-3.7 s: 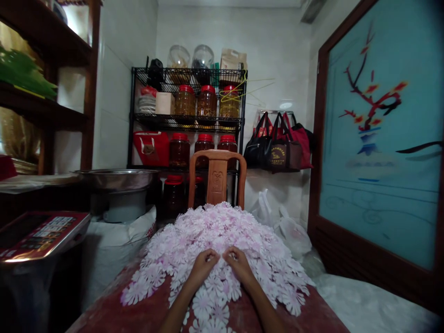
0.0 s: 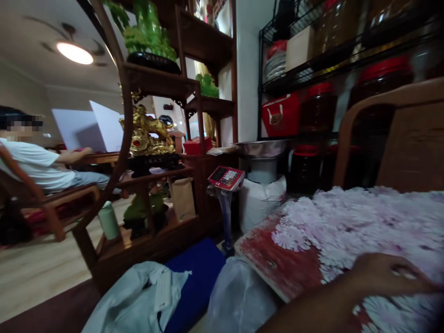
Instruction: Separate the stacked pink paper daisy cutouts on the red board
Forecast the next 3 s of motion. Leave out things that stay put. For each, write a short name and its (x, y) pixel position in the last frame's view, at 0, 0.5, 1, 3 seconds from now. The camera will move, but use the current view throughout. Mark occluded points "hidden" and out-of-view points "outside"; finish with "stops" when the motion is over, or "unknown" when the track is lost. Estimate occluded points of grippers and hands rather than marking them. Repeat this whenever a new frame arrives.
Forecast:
small stack of pink paper daisy cutouts: (432, 273) (438, 279) outside (441, 278)

